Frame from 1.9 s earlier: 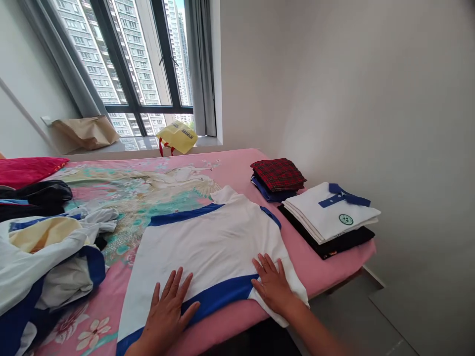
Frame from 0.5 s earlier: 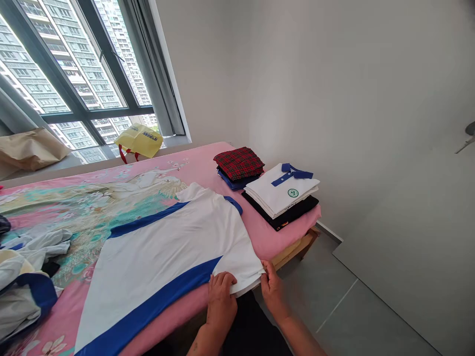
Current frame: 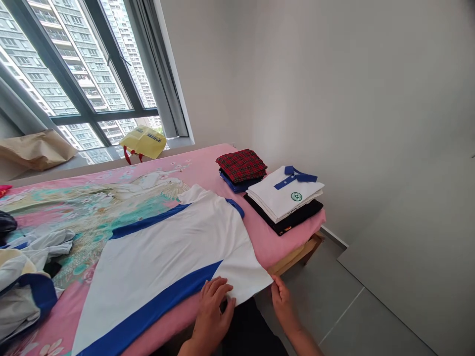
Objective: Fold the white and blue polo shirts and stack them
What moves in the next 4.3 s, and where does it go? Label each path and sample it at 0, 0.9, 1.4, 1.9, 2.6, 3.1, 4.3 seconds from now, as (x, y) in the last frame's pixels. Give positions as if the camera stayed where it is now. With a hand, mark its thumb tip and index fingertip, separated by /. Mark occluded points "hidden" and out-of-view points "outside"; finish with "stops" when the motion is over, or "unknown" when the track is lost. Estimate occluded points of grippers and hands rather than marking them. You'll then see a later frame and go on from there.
white polo shirt with blue side panels: (171, 254) (171, 251) (175, 251) (176, 253) (180, 252) (174, 260) (177, 254)
left hand: (227, 297)/(231, 289) (209, 253)/(207, 243) (211, 253)/(206, 239) (195, 243)/(189, 233) (164, 243)/(162, 235) (122, 250)/(118, 246) (146, 236)/(143, 231)
right hand: (272, 281)/(265, 279) (259, 244)/(261, 252) (245, 220)/(245, 226) unknown

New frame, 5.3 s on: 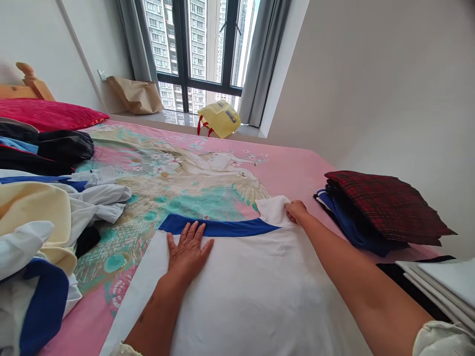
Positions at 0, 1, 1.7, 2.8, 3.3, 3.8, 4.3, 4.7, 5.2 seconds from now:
white polo shirt with blue side panels: (237, 284) (241, 291) (242, 296) (240, 301) (239, 310) (246, 319) (254, 326) (269, 352) (265, 348)
left hand: (210, 238)/(205, 224) (203, 237)/(195, 220) (204, 236)/(194, 219) (174, 244)/(166, 225) (147, 284)/(141, 261) outside/(176, 312) outside outside outside

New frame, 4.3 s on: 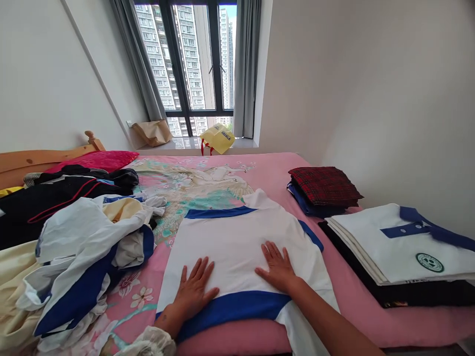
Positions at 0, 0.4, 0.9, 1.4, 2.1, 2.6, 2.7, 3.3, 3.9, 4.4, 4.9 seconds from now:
white polo shirt with blue side panels: (234, 247) (236, 248) (236, 249) (238, 256) stops
left hand: (216, 286)/(212, 263) (230, 291)/(230, 267) (197, 306)/(197, 280) (169, 354)/(169, 316) outside/(167, 337) outside/(170, 330) outside/(170, 329) outside/(167, 338) outside/(167, 335) outside/(166, 336) outside/(164, 341)
right hand: (257, 268)/(262, 246) (242, 281)/(238, 262) (271, 289)/(271, 268) (310, 311)/(314, 288) outside/(348, 338) outside/(340, 353) outside/(342, 354) outside (325, 270)/(328, 275) (307, 275)/(305, 259) (354, 355)/(341, 323)

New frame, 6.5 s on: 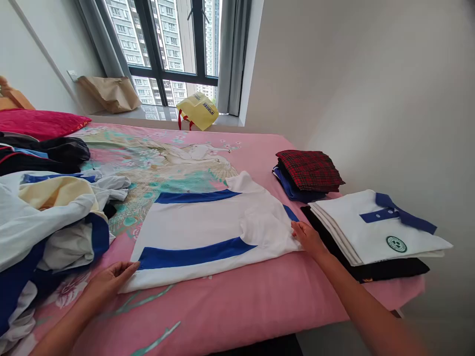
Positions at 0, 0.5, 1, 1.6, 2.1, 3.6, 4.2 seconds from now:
left hand: (140, 263)/(133, 269) (142, 275)/(125, 289) (141, 275)/(132, 284) (137, 275)/(129, 292) (148, 252)/(143, 263) (173, 281)/(169, 256) (173, 280)/(169, 255)
right hand: (293, 223)/(293, 232) (301, 248)/(299, 245) (298, 244)/(298, 244) (293, 243)/(298, 250) (261, 215)/(266, 213) (307, 252)/(305, 243) (301, 241)/(303, 244)

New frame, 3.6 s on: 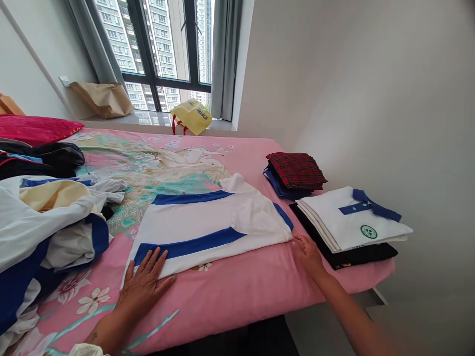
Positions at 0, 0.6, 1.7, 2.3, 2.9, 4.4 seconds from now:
white polo shirt with blue side panels: (210, 220) (212, 221) (212, 243) (213, 264) (212, 262) (222, 252)
left hand: (171, 275)/(167, 252) (171, 274)/(166, 252) (102, 320)/(136, 294) (167, 327)/(182, 300) (191, 314)/(196, 295) (293, 270)/(304, 260)
right hand: (293, 243)/(292, 236) (288, 234)/(290, 237) (307, 263)/(290, 256) (237, 333)/(230, 303) (320, 302)/(311, 286) (316, 290)/(310, 290)

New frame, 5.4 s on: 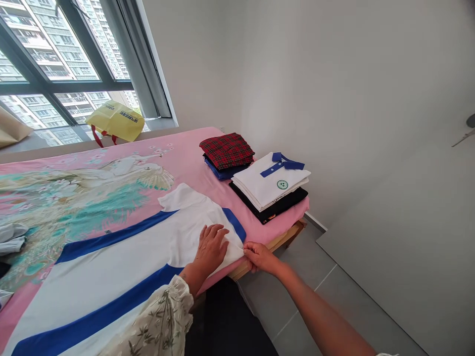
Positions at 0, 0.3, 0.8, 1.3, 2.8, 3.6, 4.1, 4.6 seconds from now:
white polo shirt with blue side panels: (142, 257) (144, 257) (143, 257) (142, 259) (140, 275) (130, 278) (139, 274) (131, 273)
left hand: (223, 243)/(229, 237) (217, 256)/(219, 243) (218, 257)/(218, 239) (218, 257)/(218, 238) outside (112, 345)/(114, 312) outside/(49, 339) (75, 337)/(84, 310)
right hand: (242, 251)/(242, 255) (240, 255)/(241, 258) (235, 255)/(235, 254) (234, 255)/(235, 257) (209, 284)/(209, 262) (158, 311)/(147, 306) (159, 313)/(145, 305) (170, 266)/(162, 261)

